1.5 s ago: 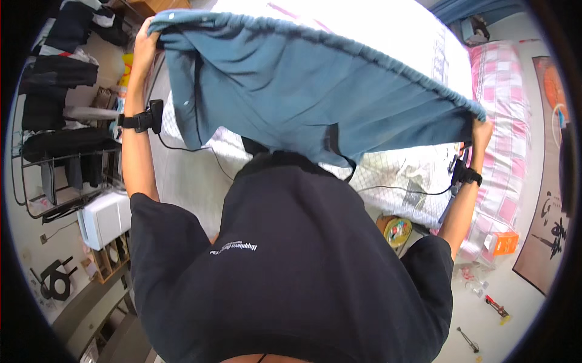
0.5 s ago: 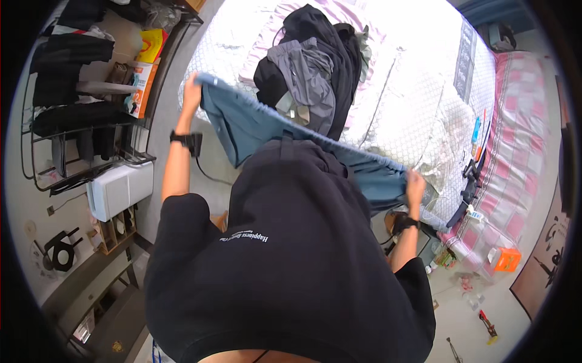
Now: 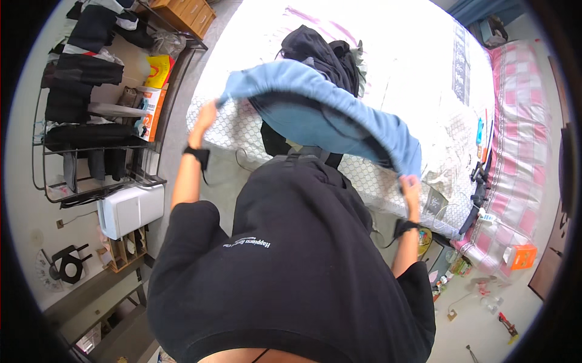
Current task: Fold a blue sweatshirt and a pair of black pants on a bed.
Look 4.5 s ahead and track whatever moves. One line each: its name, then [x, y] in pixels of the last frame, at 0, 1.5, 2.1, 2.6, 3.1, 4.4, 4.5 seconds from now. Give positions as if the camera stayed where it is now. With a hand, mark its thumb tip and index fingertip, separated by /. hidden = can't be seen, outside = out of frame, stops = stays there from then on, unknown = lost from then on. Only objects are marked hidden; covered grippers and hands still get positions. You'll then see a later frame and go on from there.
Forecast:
blue fleece garment with elastic band and snaps: [318, 104] [197, 194] [127, 174] [116, 137] [129, 100] [164, 4] outside
left hand: [207, 105]/[212, 100] [148, 224]/[145, 219] [124, 241]/[117, 235] [100, 219]/[97, 209] [97, 129]/[102, 121] outside outside
right hand: [399, 176]/[402, 181] [279, 185]/[291, 187] [160, 86]/[174, 88] [155, 58]/[164, 63] [185, 76]/[193, 83] [199, 61]/[206, 76] [199, 60]/[205, 75]

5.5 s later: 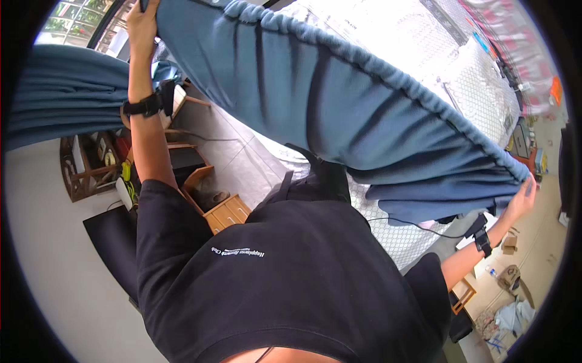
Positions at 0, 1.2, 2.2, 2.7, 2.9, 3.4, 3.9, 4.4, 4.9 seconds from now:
blue fleece garment with elastic band and snaps: [336, 109] [335, 81] [349, 86] [342, 73] [345, 84] [343, 92] [325, 85] [324, 73] [320, 74]
left hand: outside [226, 78]/[221, 79] [217, 65]/[214, 70] [244, 52]/[239, 56] [250, 70]/[245, 73] [283, 48]/[279, 49] [289, 54]/[286, 51] [277, 23]/[277, 25] [287, 33]/[283, 29]
right hand: [528, 177]/[529, 173] [401, 228]/[408, 219] [423, 197]/[426, 199] [428, 216]/[434, 213] [426, 228]/[430, 222] [434, 154]/[443, 152] [377, 56]/[385, 56] [370, 55]/[378, 54] [370, 55]/[379, 54]

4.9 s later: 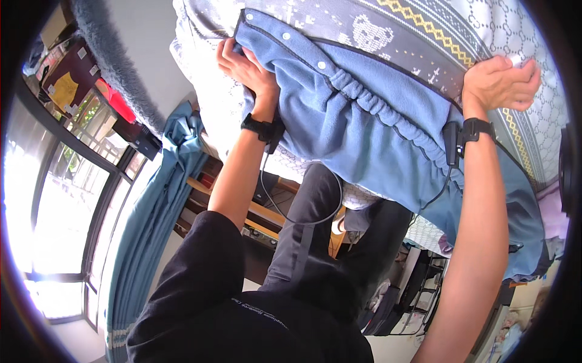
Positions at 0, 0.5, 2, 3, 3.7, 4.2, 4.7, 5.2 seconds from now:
blue fleece garment with elastic band and snaps: [377, 136] [379, 123] [377, 131] [377, 141] [360, 131] [357, 117] [350, 117] [361, 117]
left hand: [247, 47]/[232, 39] [261, 46]/[241, 38] [249, 128]/[239, 109] [236, 141]/[243, 133] [230, 64]/[217, 59] [269, 71]/[254, 50] [220, 36]/[209, 35] outside
right hand: [503, 53]/[527, 57] [511, 59]/[533, 64] [508, 57]/[530, 62] [510, 54]/[525, 61] [508, 61]/[525, 67] [508, 63]/[525, 74] [508, 64]/[522, 78] [507, 59]/[529, 67]

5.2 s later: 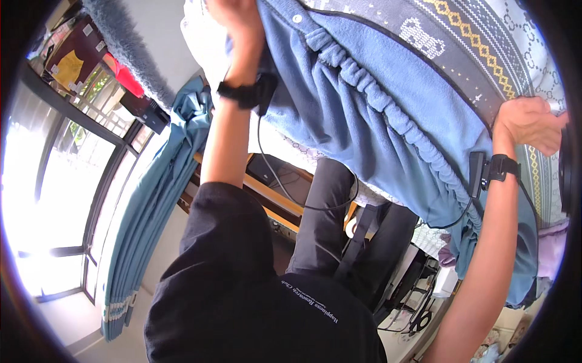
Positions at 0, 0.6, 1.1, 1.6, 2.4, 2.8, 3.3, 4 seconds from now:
blue fleece garment with elastic band and snaps: [387, 123] [364, 113] [337, 88] [345, 87] [326, 87] [331, 87] [350, 86] [364, 84]

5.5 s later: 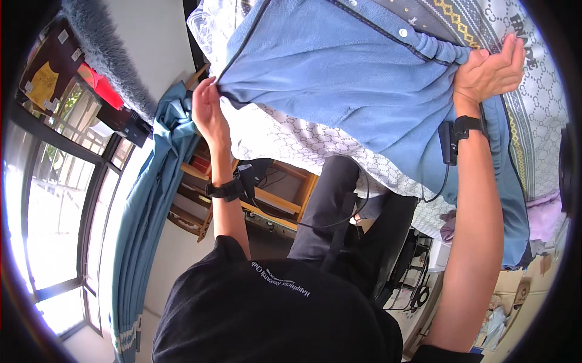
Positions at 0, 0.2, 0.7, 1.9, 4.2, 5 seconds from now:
blue fleece garment with elastic band and snaps: [382, 91] [381, 91] [383, 92] [386, 98] [377, 75] [386, 81]
left hand: [217, 90]/[215, 80] [256, 101]/[235, 92] [260, 105]/[248, 98] [225, 109]/[225, 94] outside outside
right hand: [485, 47]/[506, 33] [485, 46]/[506, 33] [485, 47]/[505, 33] [484, 46]/[503, 32] [484, 47]/[508, 34] [507, 57]/[520, 41]

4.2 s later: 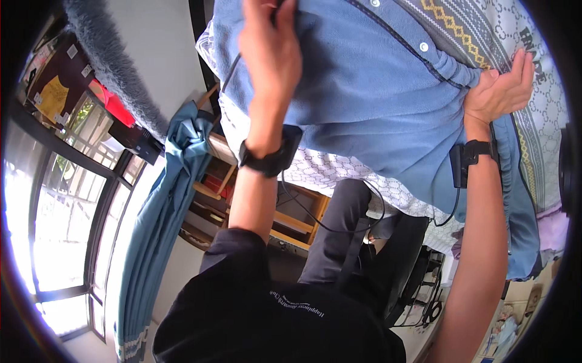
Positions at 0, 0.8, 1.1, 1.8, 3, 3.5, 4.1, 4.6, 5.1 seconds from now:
blue fleece garment with elastic band and snaps: [391, 104] [399, 107] [399, 104] [313, 69] [369, 99] [353, 88] [336, 103] [348, 92] [311, 96]
left hand: [290, 3]/[276, 6] [321, 4]/[313, 2] [329, 6]/[321, 3] [221, 19]/[217, 21] [253, 73]/[237, 65] [279, 64]/[254, 53] [284, 58]/[258, 48] [285, 45]/[256, 35] [281, 59]/[254, 47]
right hand: [495, 66]/[518, 50] [517, 75]/[530, 56] unknown

